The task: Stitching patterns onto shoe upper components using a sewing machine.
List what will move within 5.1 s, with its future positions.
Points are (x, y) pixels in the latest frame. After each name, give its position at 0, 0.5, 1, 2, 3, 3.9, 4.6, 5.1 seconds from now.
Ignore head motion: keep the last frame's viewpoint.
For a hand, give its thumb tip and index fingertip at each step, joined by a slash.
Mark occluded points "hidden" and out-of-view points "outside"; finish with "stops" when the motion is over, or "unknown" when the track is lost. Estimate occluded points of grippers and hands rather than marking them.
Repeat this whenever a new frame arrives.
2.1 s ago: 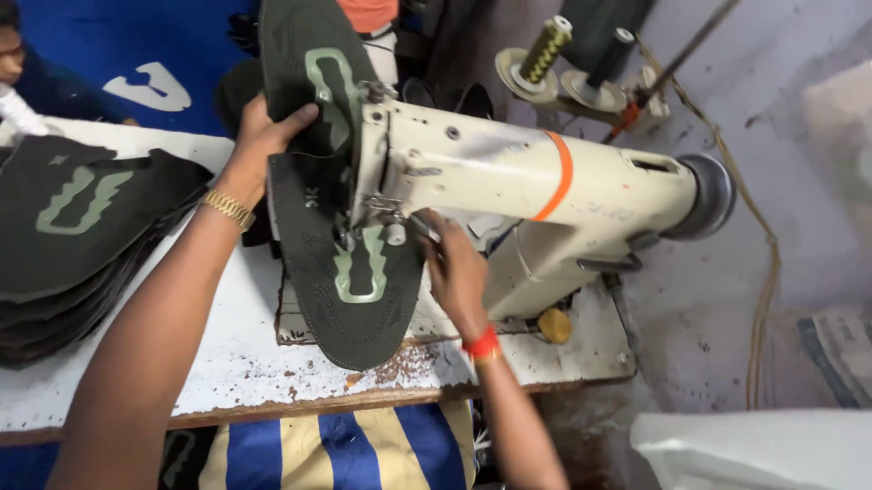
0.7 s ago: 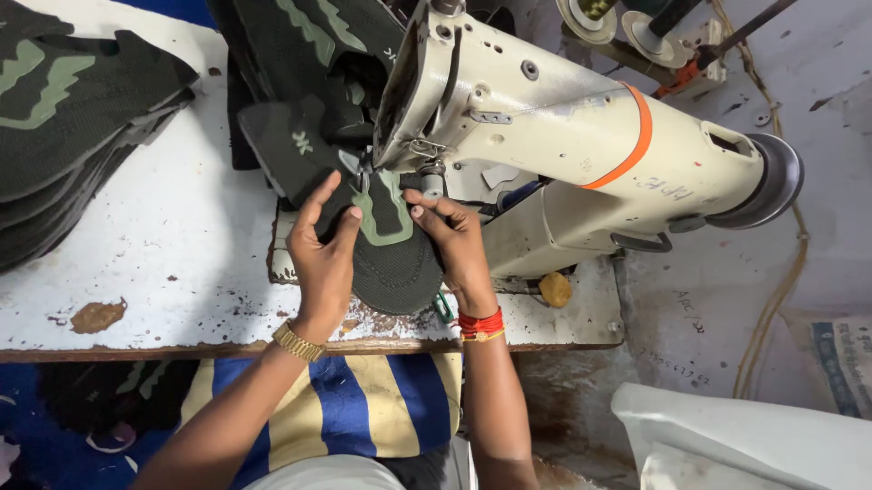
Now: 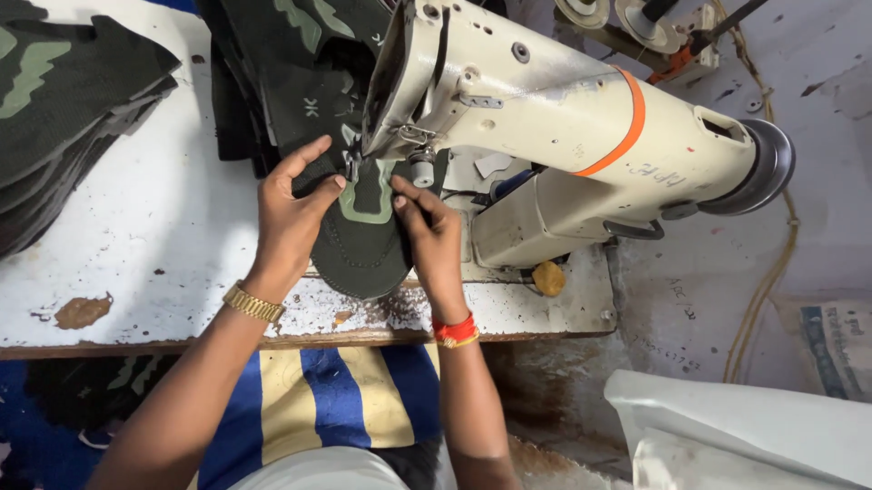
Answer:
dark green shoe upper: (362, 193) (368, 186) (365, 190) (368, 178) (391, 201) (373, 183) (373, 186) (370, 196)
left hand: (346, 183)/(336, 143) (340, 181)/(316, 141) (342, 165)/(340, 121) (344, 147)/(331, 100) (297, 122)/(334, 117) (344, 188)/(335, 172) (343, 164)/(347, 151) (341, 166)/(352, 160)
right hand: (400, 199)/(395, 182) (406, 187)/(396, 172) (399, 205)/(400, 184) (408, 182)/(401, 186) (394, 272)/(386, 243) (376, 207)/(375, 176) (373, 207)/(378, 173) (374, 215)/(375, 182)

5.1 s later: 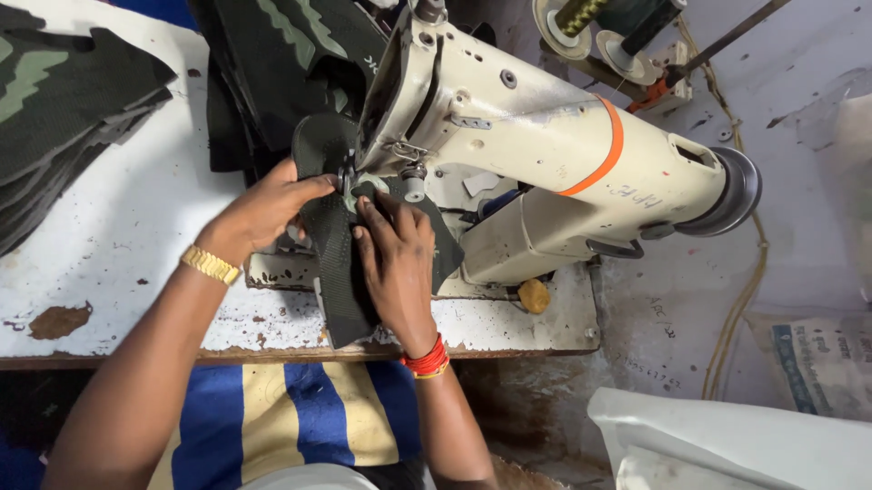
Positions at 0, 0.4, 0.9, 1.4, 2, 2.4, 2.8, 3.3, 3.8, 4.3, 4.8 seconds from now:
dark green shoe upper: (357, 211) (359, 228) (349, 239) (356, 231) (366, 228) (354, 222) (357, 217) (364, 205) (352, 201) (355, 184) (347, 176)
left hand: (329, 181)/(339, 175) (331, 177)/(345, 173) (326, 207)/(334, 165) (334, 202)/(336, 150) (343, 193)/(338, 138) (343, 185)/(351, 132) (337, 185)/(341, 133) (338, 170)/(329, 118) (350, 161)/(359, 110) (341, 156)/(336, 107) (328, 140)/(315, 89)
right hand: (360, 230)/(362, 198) (384, 218)/(420, 193) (392, 259)/(409, 217) (410, 259)/(412, 224) (421, 245)/(417, 214) (402, 260)/(409, 227) (412, 240)/(412, 208) (422, 226)/(417, 206) (401, 247)/(406, 215) (419, 214)/(432, 181) (576, 275)/(602, 239)

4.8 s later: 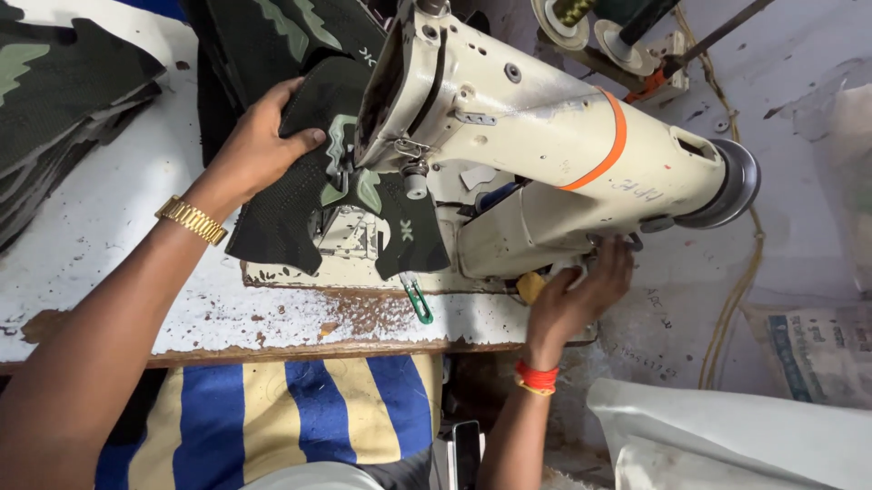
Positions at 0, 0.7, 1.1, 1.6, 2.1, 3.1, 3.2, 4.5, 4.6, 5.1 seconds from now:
dark green shoe upper: (343, 170) (339, 159) (329, 155) stops
dark green shoe upper: (27, 75) (27, 75) (27, 75) outside hidden (365, 251) (364, 247) (359, 201) (359, 199) (361, 208)
green thread snips: (417, 299) (417, 299) (417, 299) (417, 299) (417, 299) (417, 299) (417, 299) (417, 299) (417, 299) (435, 283)
left hand: (324, 133)/(309, 80) (319, 125)/(290, 69) (128, 104)/(34, 37) outside unknown
right hand: (576, 269)/(603, 233) (571, 258)/(613, 233) (413, 313)/(420, 285) (400, 311)/(400, 296) (343, 354)/(343, 321) (402, 246)/(398, 230) (401, 245)/(397, 229) (405, 181)/(399, 181) (418, 182)/(408, 182) (422, 289)/(432, 273)

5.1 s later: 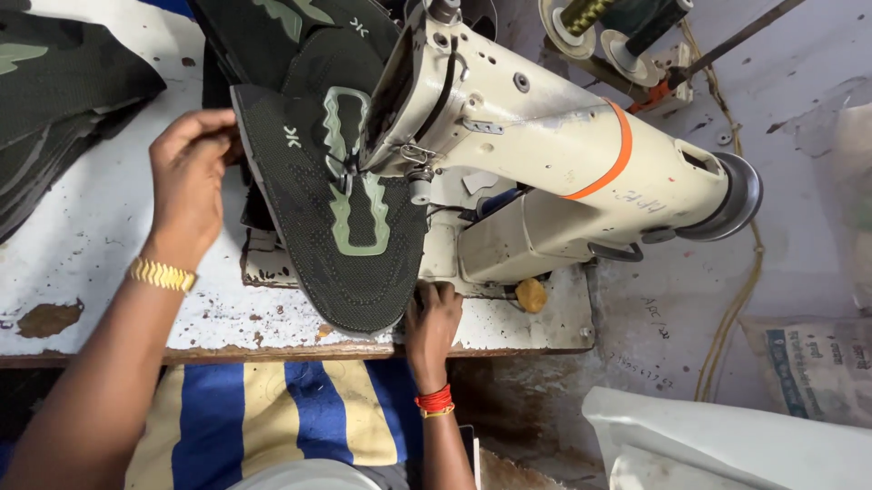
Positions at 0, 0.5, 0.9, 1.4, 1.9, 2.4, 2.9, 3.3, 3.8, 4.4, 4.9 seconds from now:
dark green shoe upper: (334, 68) (336, 65) (323, 42) (313, 51) (299, 15) (276, 39) stops
dark green shoe upper: (354, 211) (354, 211) (354, 211) (354, 211) (354, 211) (354, 211) (340, 226) (351, 215) (339, 215) (346, 203) (342, 205)
green thread snips: (420, 297) (431, 294) (413, 230) (410, 267) (407, 292) (405, 314) (402, 316) stops
left hand: (226, 140)/(233, 119) (287, 112)/(298, 102) (302, 63)/(329, 46) (316, 83)/(330, 51) (321, 47)/outside (173, 107)/(92, 74) (313, 242)/(289, 196) (327, 236)/(301, 195) (317, 214)/(307, 170) (319, 210)/(292, 170) (316, 196)/(307, 147)
right hand: (411, 299)/(420, 282) (425, 299)/(432, 294) (416, 231)/(432, 199) (403, 181)/(402, 173) (389, 194)/(385, 182) (413, 306)/(424, 280) (382, 255)/(377, 227) (394, 224)/(383, 211) (374, 241)/(371, 219) (386, 206)/(376, 206) (378, 219)/(371, 206)

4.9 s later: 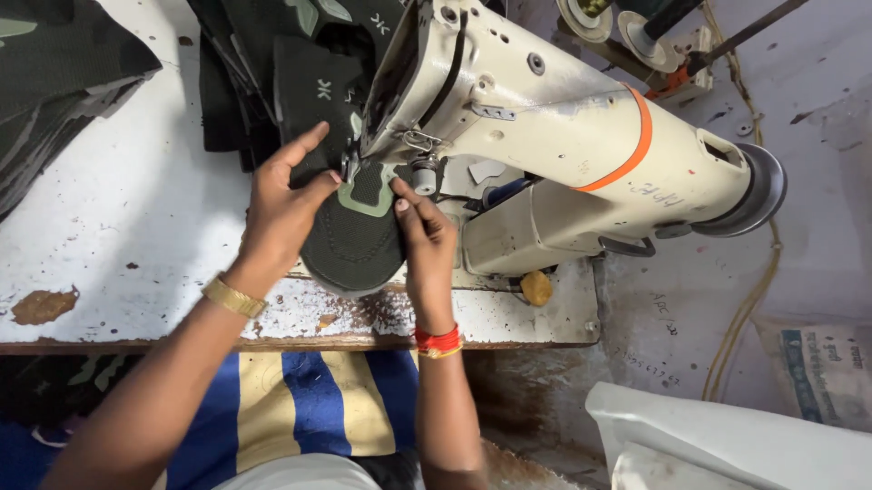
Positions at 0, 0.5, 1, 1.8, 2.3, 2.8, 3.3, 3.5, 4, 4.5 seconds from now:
dark green shoe upper: (362, 188) (365, 174) (367, 178) (399, 202) (386, 192) (373, 188) (374, 182) (371, 187) (372, 211) (361, 218)
left hand: (339, 178)/(331, 127) (339, 169)/(309, 118) (346, 151)/(341, 93) (382, 133)/(376, 139) (306, 217)/(320, 199) (343, 185)/(334, 167) (346, 165)/(340, 139) (347, 158)/(351, 137) (350, 156)/(362, 146) (338, 178)/(340, 127)
right hand: (399, 204)/(392, 191) (407, 181)/(396, 173) (405, 196)/(400, 178) (368, 241)/(387, 203) (404, 212)/(408, 183) (381, 207)/(379, 177) (381, 204)/(383, 172) (382, 204)/(385, 171) (397, 188)/(434, 154) (391, 231)/(417, 184)

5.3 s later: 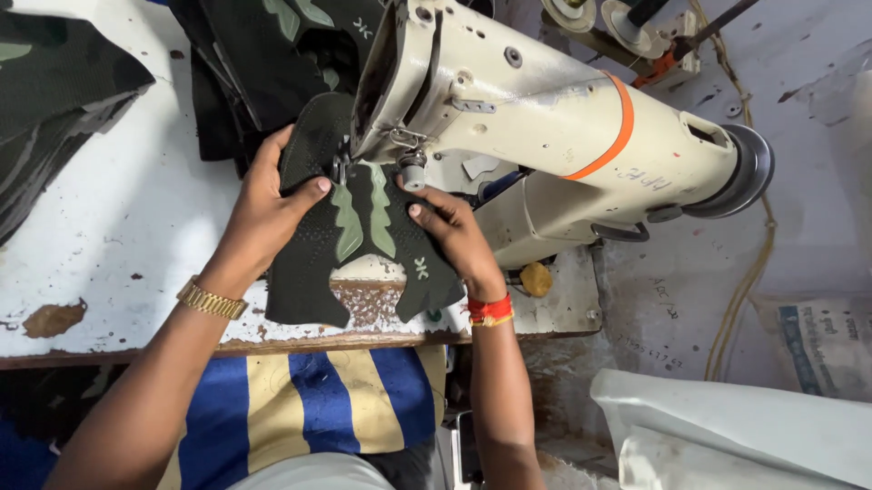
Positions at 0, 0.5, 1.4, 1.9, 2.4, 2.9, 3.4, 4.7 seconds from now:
dark green shoe upper: (361, 215) (344, 219) (354, 202) (342, 198) (343, 179) (334, 154) (332, 165) (332, 165)
dark green shoe upper: (22, 57) (22, 57) (22, 57) (22, 57) (22, 57) (22, 57) outside (307, 365)
left hand: (328, 185)/(309, 130) (332, 170)/(334, 113) (323, 162)/(305, 112) (338, 145)/(341, 91) (330, 140)/(315, 83) (321, 111)/(292, 52) outside (250, 401)/(262, 359)
right hand: (412, 212)/(404, 190) (393, 240)/(392, 208) (410, 199)/(397, 185) (395, 222)/(396, 191) (415, 193)/(413, 168) (425, 172)/(431, 163) (408, 315)/(409, 296) (356, 367)/(356, 322)

